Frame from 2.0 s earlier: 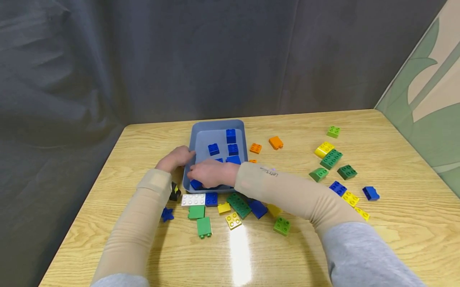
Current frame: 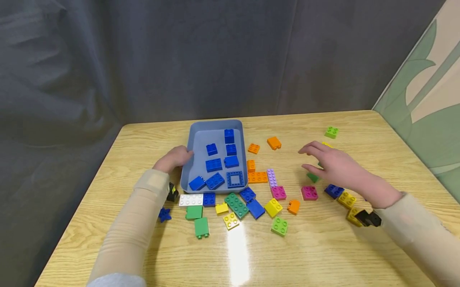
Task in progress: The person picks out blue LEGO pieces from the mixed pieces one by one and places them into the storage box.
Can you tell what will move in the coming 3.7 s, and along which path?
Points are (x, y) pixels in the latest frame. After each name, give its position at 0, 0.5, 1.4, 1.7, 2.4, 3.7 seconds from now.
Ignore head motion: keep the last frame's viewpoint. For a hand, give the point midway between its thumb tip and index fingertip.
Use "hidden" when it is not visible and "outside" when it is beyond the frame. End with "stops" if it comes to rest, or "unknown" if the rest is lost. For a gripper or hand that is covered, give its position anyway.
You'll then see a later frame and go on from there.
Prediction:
small blue brick: hidden (368, 194) (368, 193) (368, 191) (368, 188) (303, 145)
right hand: (306, 162) (353, 163) (370, 194) unknown

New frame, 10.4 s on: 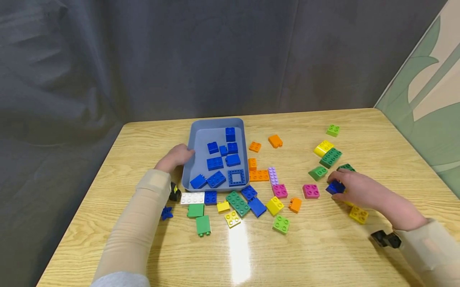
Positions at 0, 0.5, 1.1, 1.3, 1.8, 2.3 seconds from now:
blue square brick: (336, 187) (337, 182) (324, 169) (315, 164) (291, 152) (264, 145)
right hand: (335, 192) (337, 185) (324, 172) (316, 167) (293, 156) (266, 148)

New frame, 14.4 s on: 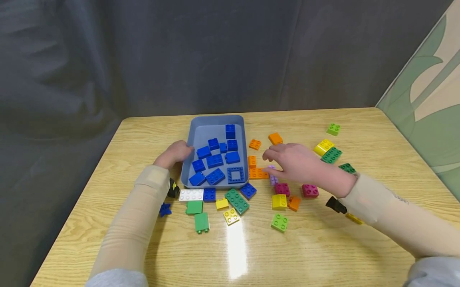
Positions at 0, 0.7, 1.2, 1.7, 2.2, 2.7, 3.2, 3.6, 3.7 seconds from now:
blue square brick: (248, 191) (248, 191) (248, 191) (248, 189) (253, 189) (262, 182) (264, 158) (251, 144) (246, 141)
right hand: (269, 167) (269, 187) (257, 192) (254, 194) (256, 191) (265, 184) (268, 162) (254, 147) (250, 144)

